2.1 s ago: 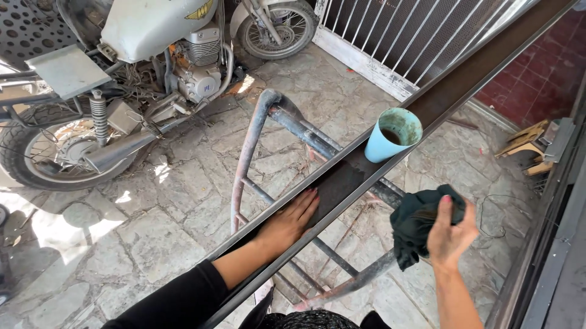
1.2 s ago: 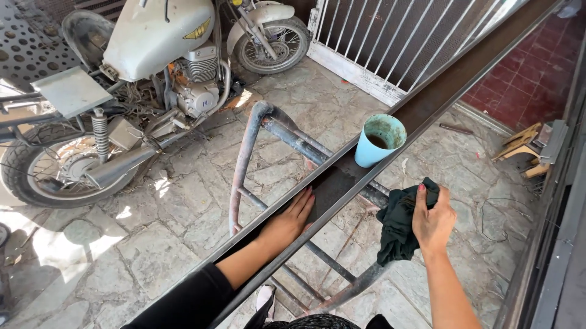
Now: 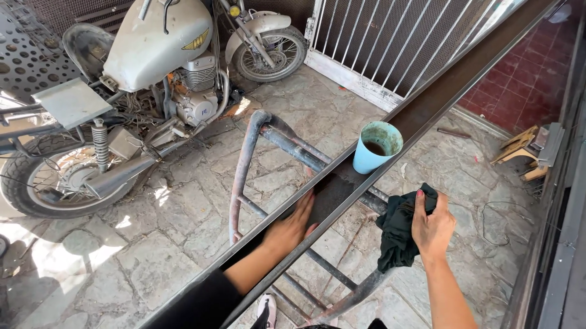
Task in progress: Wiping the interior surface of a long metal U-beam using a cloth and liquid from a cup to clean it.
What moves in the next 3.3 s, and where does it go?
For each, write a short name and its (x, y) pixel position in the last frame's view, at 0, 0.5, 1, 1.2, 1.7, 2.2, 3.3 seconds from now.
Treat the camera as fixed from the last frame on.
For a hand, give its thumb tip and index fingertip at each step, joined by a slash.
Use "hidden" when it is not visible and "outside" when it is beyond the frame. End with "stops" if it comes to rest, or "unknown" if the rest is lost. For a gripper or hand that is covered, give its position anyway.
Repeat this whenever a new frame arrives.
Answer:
black sandpaper sheet: (326, 198) (323, 204) (324, 201) (319, 204) (281, 239) (268, 249) (247, 270)
left hand: (318, 227)/(316, 197) (307, 232)/(309, 200) (306, 229)/(311, 201) (306, 232)/(310, 202) (274, 265)/(274, 232) (257, 281)/(267, 251) (245, 289)/(244, 252)
right hand: (422, 194)/(431, 195) (421, 194)/(431, 195) (421, 194)/(430, 195) (420, 194)/(431, 195) (424, 194)/(435, 197) (427, 190)/(438, 196) (426, 189)/(443, 188)

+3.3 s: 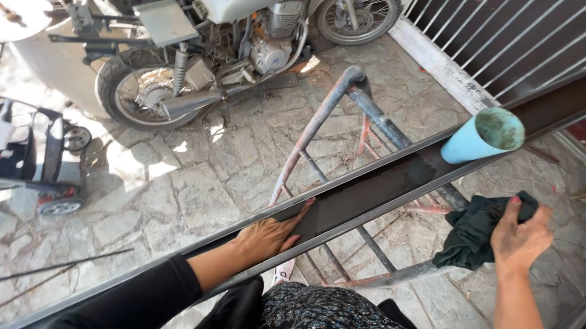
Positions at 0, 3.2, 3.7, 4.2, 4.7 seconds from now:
dark green cloth rag: (477, 229) (135, 261) (144, 262) stops
black sandpaper sheet: (310, 219) (320, 217) (320, 212) (314, 215) (308, 217)
left hand: (304, 236)/(313, 202) (160, 265)/(167, 251) (166, 263)/(153, 260) (167, 261)/(161, 265) (168, 262)/(160, 264)
right hand: (517, 199)/(538, 204) (341, 167)/(350, 150) (341, 163)/(353, 147) (340, 167)/(349, 152) (354, 179)/(355, 157)

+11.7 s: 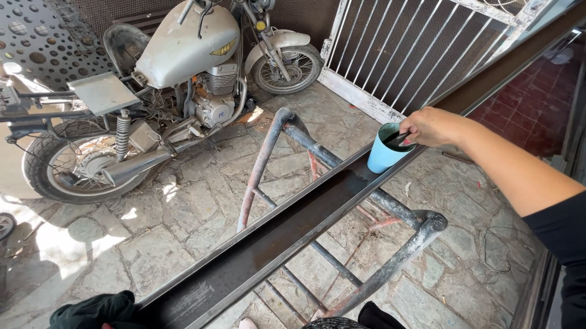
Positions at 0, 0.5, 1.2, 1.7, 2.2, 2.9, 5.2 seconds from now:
black sandpaper sheet: (396, 141) (415, 121) (280, 222) (278, 225) (220, 279) (193, 292) (327, 199)
right hand: (408, 141)/(403, 137) (434, 103)/(426, 102) (278, 228)/(284, 208) (307, 203)/(299, 197) (266, 231)/(259, 229) (183, 279)/(185, 277) (337, 186)/(335, 177)

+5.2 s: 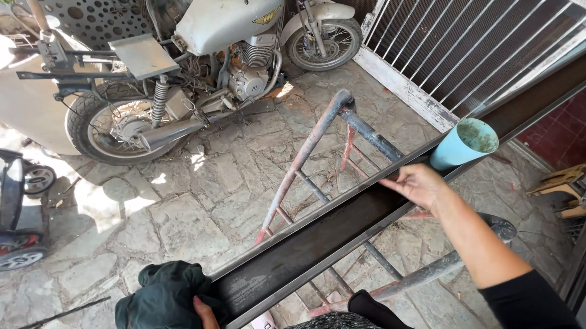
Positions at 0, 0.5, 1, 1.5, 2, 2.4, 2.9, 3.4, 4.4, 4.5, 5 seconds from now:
black sandpaper sheet: (385, 194) (385, 195) (357, 220) (396, 195) (333, 238) (277, 265) (298, 254) (330, 245) (419, 195) (408, 200) (360, 233)
right hand: (400, 182)/(394, 172) (398, 175)/(392, 173) (362, 206)/(365, 210) (405, 228)/(383, 208) (359, 275)/(336, 238) (299, 266)/(282, 243) (308, 260)/(301, 231) (349, 249)/(324, 219) (432, 177)/(404, 180) (417, 180)/(388, 177) (374, 208)/(335, 210)

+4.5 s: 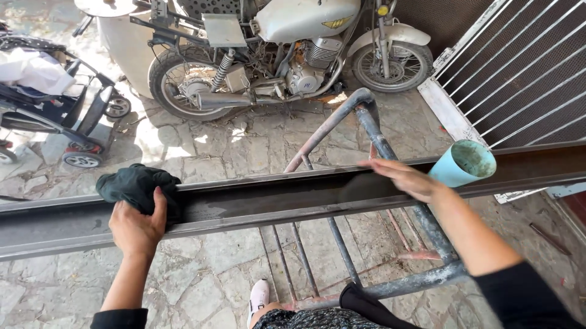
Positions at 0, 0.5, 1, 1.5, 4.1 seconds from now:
dark green cloth rag: (138, 187) (138, 184) (135, 183) (133, 196) (49, 209)
black sandpaper sheet: (366, 188) (303, 193) (235, 200) (183, 208) (328, 193)
left hand: (157, 191)/(143, 207) (161, 191)/(143, 205) (157, 192)/(147, 202) (112, 207)/(118, 211) (26, 192)/(36, 205)
right hand: (376, 168)/(358, 165) (317, 169)/(293, 170) (264, 170)/(236, 181) (214, 180)/(194, 181) (355, 188)/(328, 182)

